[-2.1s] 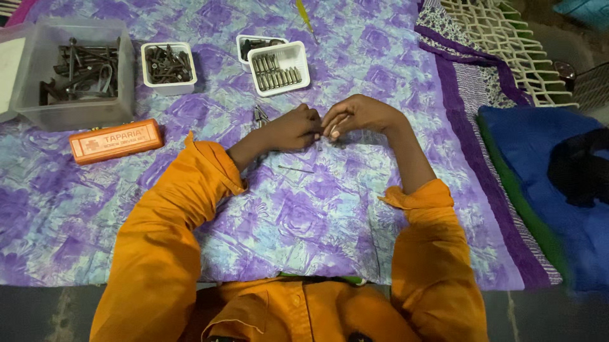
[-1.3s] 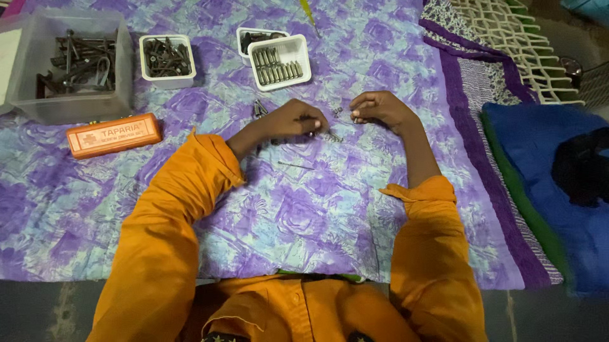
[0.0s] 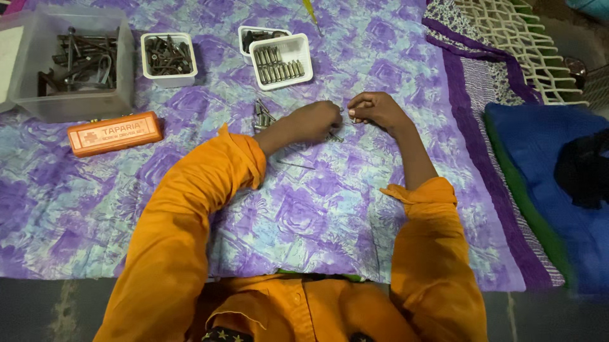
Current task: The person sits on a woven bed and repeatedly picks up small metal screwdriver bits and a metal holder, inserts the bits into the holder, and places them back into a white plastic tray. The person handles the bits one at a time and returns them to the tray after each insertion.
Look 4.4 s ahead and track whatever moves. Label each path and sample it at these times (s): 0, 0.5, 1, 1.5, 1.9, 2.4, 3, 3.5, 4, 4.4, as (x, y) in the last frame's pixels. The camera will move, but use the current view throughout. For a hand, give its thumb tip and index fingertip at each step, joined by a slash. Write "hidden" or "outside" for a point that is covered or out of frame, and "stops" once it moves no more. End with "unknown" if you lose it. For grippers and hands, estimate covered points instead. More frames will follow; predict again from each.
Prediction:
thin silver bolt: hidden (353, 111) (331, 105) (323, 100) (320, 97) (322, 99) (321, 100) (320, 96) (320, 82) (308, 91)
left hand: (329, 131)/(334, 129) (325, 126)/(330, 122) (311, 99)/(314, 97) (311, 97)/(313, 95) (311, 97)/(315, 91) (314, 99)/(317, 91) (312, 95)/(315, 90) (317, 98)/(322, 91) (324, 92)/(330, 88) (308, 98)/(308, 96)
right hand: (352, 113)/(349, 108) (349, 109)/(353, 105) (330, 112)/(326, 103) (329, 101)/(329, 94) (329, 102)/(329, 96) (328, 108)/(326, 101) (330, 102)/(325, 98) (325, 103)/(326, 93) (330, 91)/(329, 78) (347, 111)/(343, 103)

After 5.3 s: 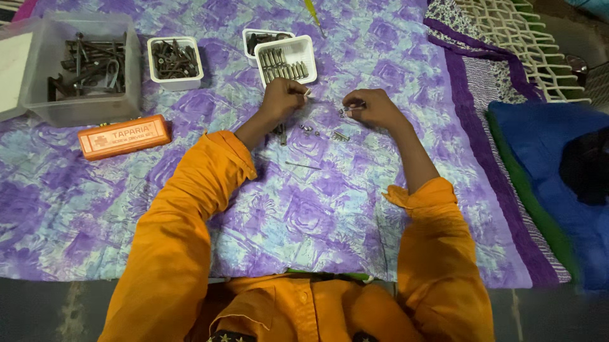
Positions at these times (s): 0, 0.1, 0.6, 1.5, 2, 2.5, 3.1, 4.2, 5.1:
thin silver bolt: (306, 94) (307, 93) (305, 95) (278, 115) (286, 115) (290, 120) (292, 123) (298, 121) (293, 114)
left hand: (304, 100)/(307, 95) (304, 99)/(307, 95) (301, 101)/(304, 95) (278, 118)/(282, 110) (283, 120)/(286, 114) (285, 126)/(291, 120) (287, 130)/(293, 123) (296, 127)/(294, 123) (288, 122)/(290, 119)
right hand: (348, 114)/(346, 102) (349, 115)/(345, 104) (349, 116)/(344, 112) (335, 116)/(332, 111) (313, 135)/(314, 128) (306, 117)/(306, 116) (303, 122)/(304, 125) (305, 120)/(304, 121) (337, 98)/(337, 94)

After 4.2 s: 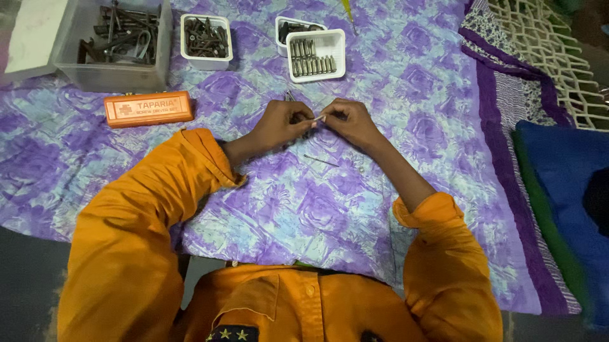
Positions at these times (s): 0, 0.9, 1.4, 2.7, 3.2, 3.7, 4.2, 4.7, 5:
thin silver bolt: (317, 119) (312, 111) (306, 101) (306, 109) stops
left hand: (314, 124)/(313, 120) (305, 118)/(308, 115) (301, 108)/(303, 102) (304, 113)/(310, 109) (305, 114)/(310, 110) (302, 112)/(307, 105) stops
right hand: (323, 118)/(322, 119) (359, 99)/(359, 96) (350, 102)/(351, 98) (318, 114)/(318, 102) (316, 120)/(316, 111) (324, 115)/(325, 96) (353, 102)/(352, 96) (330, 126)/(329, 119) (326, 116)/(324, 108)

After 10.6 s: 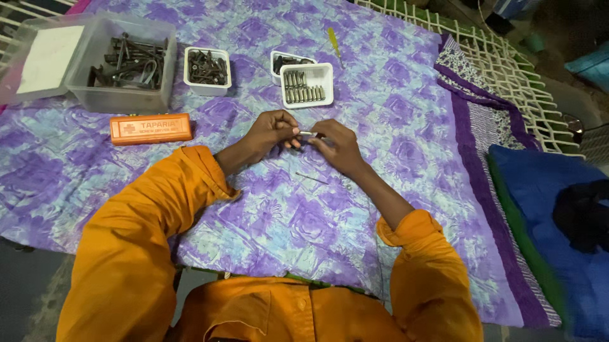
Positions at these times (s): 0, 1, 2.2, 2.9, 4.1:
right hand: (313, 140)/(315, 131) (312, 144)/(314, 132) (318, 125)/(323, 146) (313, 146)/(315, 135) (317, 133)/(319, 131)

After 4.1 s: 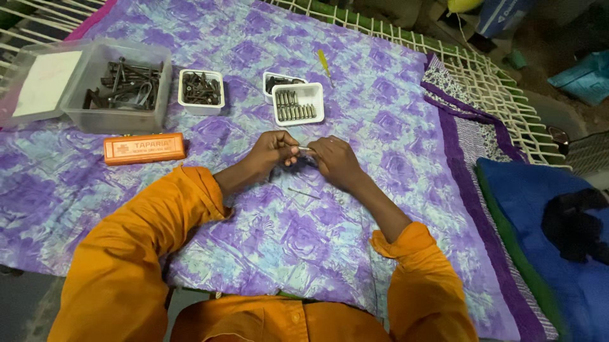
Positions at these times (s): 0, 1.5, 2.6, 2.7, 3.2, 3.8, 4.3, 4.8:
thin silver bolt: (302, 148) (299, 144) (313, 103) (315, 97) (303, 97) stops
silver metal sleeve: (305, 149) (302, 145) (313, 103) (315, 97) (303, 97) stops
left hand: (297, 150)/(297, 148) (291, 149)/(291, 147) (289, 108)/(287, 100) (282, 96)/(278, 89) (281, 106)/(276, 98) stops
right hand: (310, 152)/(312, 149) (306, 145)/(302, 154) (311, 109)/(316, 100) (311, 98)/(319, 92) (307, 95)/(308, 91) (310, 100)/(305, 93) stops

